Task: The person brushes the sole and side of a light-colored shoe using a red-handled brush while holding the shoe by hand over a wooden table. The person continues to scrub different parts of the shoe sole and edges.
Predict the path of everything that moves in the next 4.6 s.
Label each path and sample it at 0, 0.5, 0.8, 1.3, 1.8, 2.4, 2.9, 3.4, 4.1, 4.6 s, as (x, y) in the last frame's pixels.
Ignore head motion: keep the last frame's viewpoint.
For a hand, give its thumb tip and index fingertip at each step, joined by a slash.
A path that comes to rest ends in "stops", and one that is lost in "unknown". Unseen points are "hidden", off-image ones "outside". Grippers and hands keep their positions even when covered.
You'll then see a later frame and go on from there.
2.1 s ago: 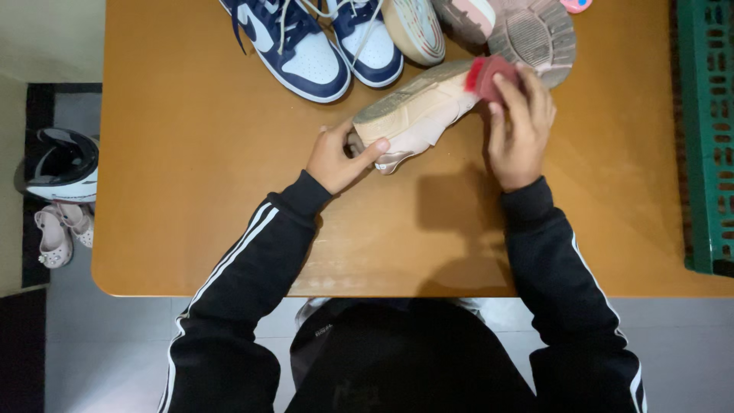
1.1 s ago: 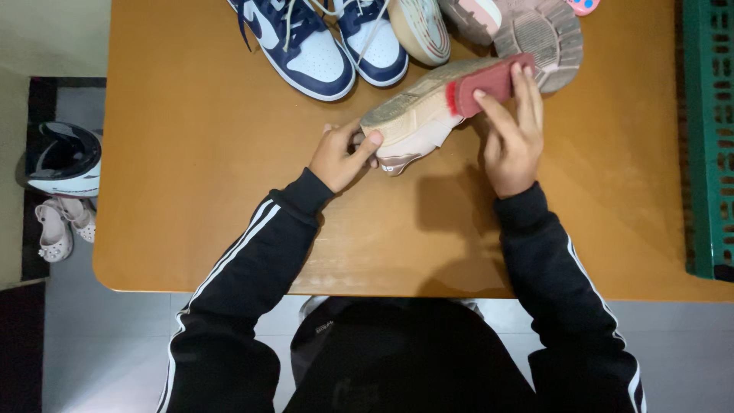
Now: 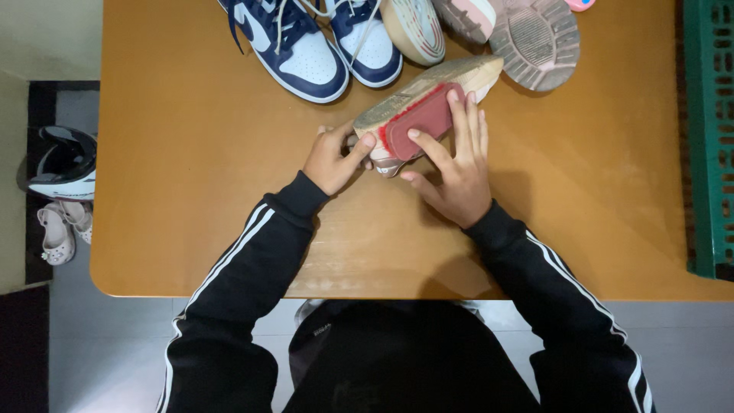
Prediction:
light pink strap shoe: (420, 98) (420, 98) (422, 97) (428, 114) (421, 106) (430, 113) (420, 103) (421, 108) (421, 95) (427, 108)
red scrub brush: (421, 122) (428, 120) (430, 122) (483, 92) (460, 102) (487, 86) (454, 107) (461, 101) (433, 122) (475, 93)
right hand: (402, 175)/(412, 132) (409, 162)/(427, 125) (402, 167)/(430, 125) (454, 123)/(488, 86) (435, 137)/(463, 97) (466, 117)/(505, 75) (433, 143)/(464, 98) (440, 138)/(481, 86) (414, 164)/(446, 112) (455, 128)/(499, 76)

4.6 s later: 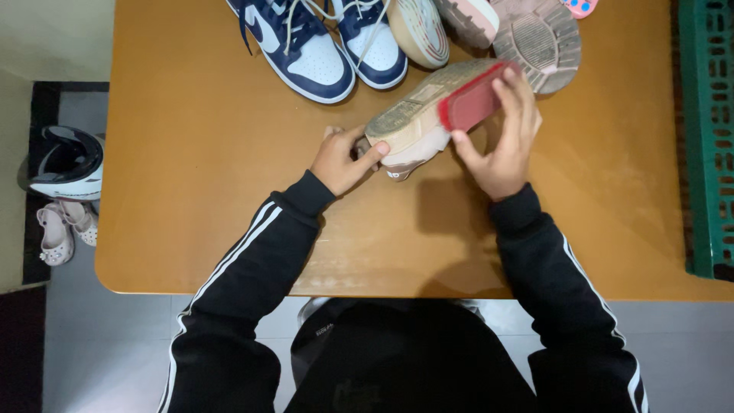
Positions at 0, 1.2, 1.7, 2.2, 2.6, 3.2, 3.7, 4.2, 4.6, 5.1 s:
red scrub brush: (476, 98) (497, 88) (438, 124) (504, 87) (450, 116) (508, 82) (426, 129) (503, 83) (428, 132) (502, 83)
right hand: (456, 132)/(499, 82) (479, 117)/(525, 70) (419, 165)/(454, 112) (486, 109)/(531, 70) (431, 154)/(470, 104) (491, 105)/(537, 66) (409, 174)/(441, 119) (487, 108)/(526, 70) (411, 175)/(439, 122) (484, 109)/(529, 65)

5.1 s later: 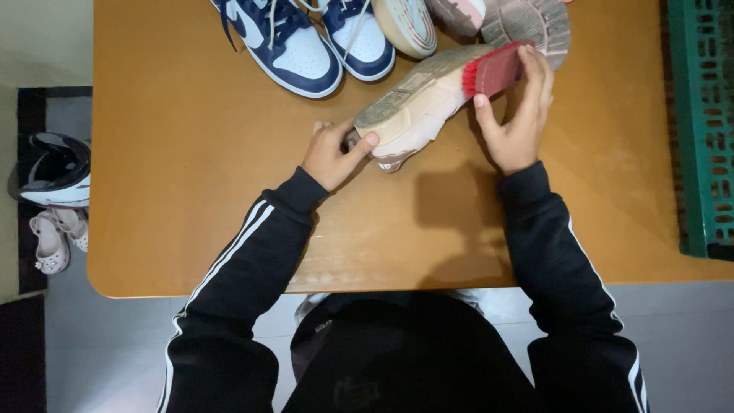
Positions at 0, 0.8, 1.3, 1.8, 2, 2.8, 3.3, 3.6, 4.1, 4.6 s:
light pink strap shoe: (421, 104) (421, 102) (422, 97) (411, 91) (413, 100) (415, 101) (405, 111) (414, 110) (422, 105) (414, 93)
red scrub brush: (497, 69) (500, 74) (538, 77) (411, 125) (474, 84) (509, 63) (453, 81) (482, 66) (522, 57) (470, 84)
left hand: (378, 139)/(374, 121) (371, 127)/(358, 143) (381, 146)/(357, 144) (378, 158)/(368, 137) (375, 157)/(367, 132) (381, 164)/(363, 148) (387, 168)/(366, 160) (385, 170)/(370, 163) (389, 167)/(371, 161) (377, 152)/(350, 152)
right hand: (479, 97)/(524, 50) (476, 100)/(542, 53) (535, 99)/(573, 60) (394, 170)/(421, 119) (445, 122)/(474, 83) (479, 96)/(509, 61) (424, 122)/(445, 85) (451, 97)/(472, 61) (484, 89)/(512, 54) (436, 124)/(456, 88)

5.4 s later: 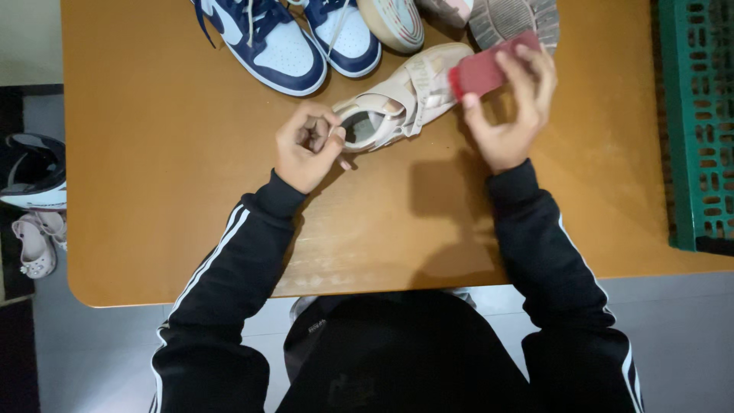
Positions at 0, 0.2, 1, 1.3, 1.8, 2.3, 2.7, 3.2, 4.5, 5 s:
light pink strap shoe: (404, 99) (397, 100) (395, 107) (401, 123) (399, 121) (399, 119) (399, 124) (414, 119) (408, 126) (407, 137)
red scrub brush: (494, 65) (497, 62) (467, 78) (486, 69) (479, 82) (460, 100) (458, 103) (486, 81) (465, 80) (453, 81)
left hand: (340, 132)/(337, 122) (334, 124)/(345, 122) (371, 159)/(364, 146) (369, 166)/(353, 161) (377, 159)/(353, 155) (375, 153)/(355, 151) (380, 162)/(359, 151) (386, 167)/(382, 161) (379, 182)/(381, 178) (386, 194)/(392, 189)
right hand: (463, 98)/(494, 62) (477, 88)/(508, 52) (449, 108)/(475, 68) (456, 96)/(480, 70) (464, 103)/(496, 67) (454, 130)/(464, 85) (450, 134)/(464, 86) (498, 103)/(493, 62) (440, 121)/(465, 80) (431, 124)/(445, 86)

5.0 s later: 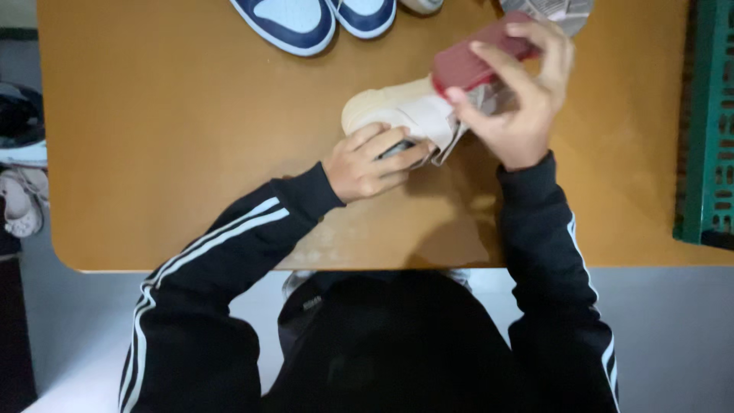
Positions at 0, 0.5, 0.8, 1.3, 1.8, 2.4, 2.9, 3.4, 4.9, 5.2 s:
light pink strap shoe: (424, 115) (433, 115) (427, 118) (436, 91) (418, 89) (413, 90) (403, 87) (437, 88) (418, 90) (427, 91)
red scrub brush: (484, 55) (502, 50) (446, 73) (561, 39) (512, 52) (503, 62) (449, 87) (382, 142) (479, 76) (517, 58)
left hand: (396, 175)/(404, 170) (401, 175)/(405, 171) (403, 176)/(418, 165) (405, 134)/(395, 124) (380, 100)/(366, 93) (364, 89)/(362, 81) (346, 102)/(362, 82) (364, 111)/(377, 103) (361, 117)/(358, 93) (360, 124)/(360, 97)
right hand: (453, 102)/(475, 60) (472, 90)/(493, 56) (431, 109)/(451, 73) (557, 54)/(583, 16) (467, 100)/(513, 41) (459, 101)/(496, 48) (421, 128)/(442, 92) (364, 185)/(366, 157) (446, 113)/(474, 78) (488, 89)/(519, 49)

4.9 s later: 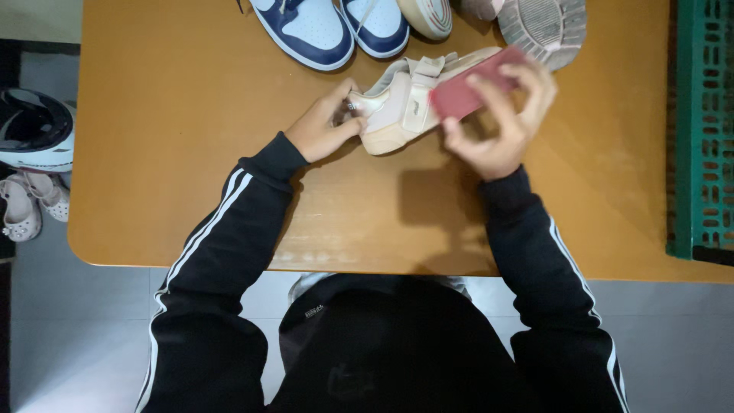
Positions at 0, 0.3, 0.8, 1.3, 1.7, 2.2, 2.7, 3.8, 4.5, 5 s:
light pink strap shoe: (420, 99) (429, 98) (430, 88) (442, 68) (450, 74) (433, 79) (433, 83) (447, 96) (447, 91) (445, 89)
red scrub brush: (477, 85) (513, 71) (453, 111) (429, 128) (404, 132) (457, 111) (493, 64) (412, 130) (427, 105) (514, 59)
left hand: (366, 122)/(363, 100) (365, 128)/(367, 102) (382, 125)/(380, 105) (395, 100)/(405, 85) (396, 106)/(414, 98) (377, 94)/(388, 110) (351, 86)/(379, 85) (393, 140)/(384, 82) (392, 140)/(381, 76) (399, 141)/(386, 70)
right hand: (446, 119)/(473, 87) (485, 97)/(515, 62) (420, 149)/(444, 117) (404, 179)/(409, 141) (396, 182)/(393, 150) (452, 162)/(463, 94) (472, 104)/(497, 49) (412, 153)/(409, 132) (433, 132)/(427, 99) (510, 88)/(516, 52)

